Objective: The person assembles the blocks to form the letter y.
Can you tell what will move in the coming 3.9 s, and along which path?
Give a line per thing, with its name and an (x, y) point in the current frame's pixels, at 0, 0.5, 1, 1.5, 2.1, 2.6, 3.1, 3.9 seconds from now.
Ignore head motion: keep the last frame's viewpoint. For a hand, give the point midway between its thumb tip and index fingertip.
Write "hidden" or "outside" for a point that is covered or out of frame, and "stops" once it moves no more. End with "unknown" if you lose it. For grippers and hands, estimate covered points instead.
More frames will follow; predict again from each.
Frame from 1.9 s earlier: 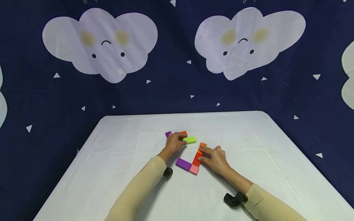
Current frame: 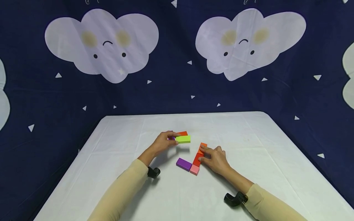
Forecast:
lime green block: (183, 139) (175, 146) (170, 152) (169, 157) stops
left hand: (180, 140) (171, 145) (166, 150) (166, 155) stops

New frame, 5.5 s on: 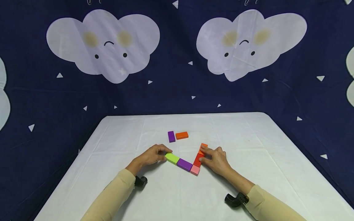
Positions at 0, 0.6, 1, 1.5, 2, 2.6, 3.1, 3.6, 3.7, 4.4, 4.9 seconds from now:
purple block: (171, 136) (171, 136) (171, 136) (171, 136) (171, 136) (172, 136) (171, 136) (168, 135) (167, 135) (171, 143) (183, 162)
left hand: (169, 156) (168, 151) (167, 138) (169, 132) (171, 133) (173, 135) (172, 137) (169, 135) (168, 134) (173, 143) (184, 162)

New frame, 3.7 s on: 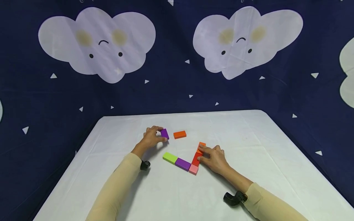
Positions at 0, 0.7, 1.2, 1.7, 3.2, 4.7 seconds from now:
purple block: (165, 134) (169, 143) (180, 162) (187, 180) stops
left hand: (165, 134) (170, 143) (182, 162) (188, 181) stops

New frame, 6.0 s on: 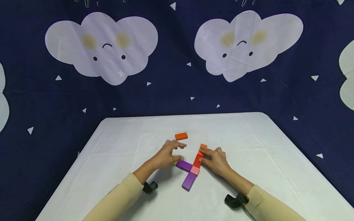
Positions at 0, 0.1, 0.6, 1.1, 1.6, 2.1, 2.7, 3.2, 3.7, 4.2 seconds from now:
orange block: (181, 136) (181, 136) (181, 136) (182, 136) (185, 139) (185, 139) (182, 138) (180, 139) (179, 151) (178, 170)
left hand: (185, 153) (183, 147) (179, 136) (178, 137) (184, 140) (186, 139) (184, 138) (181, 140) (180, 151) (179, 170)

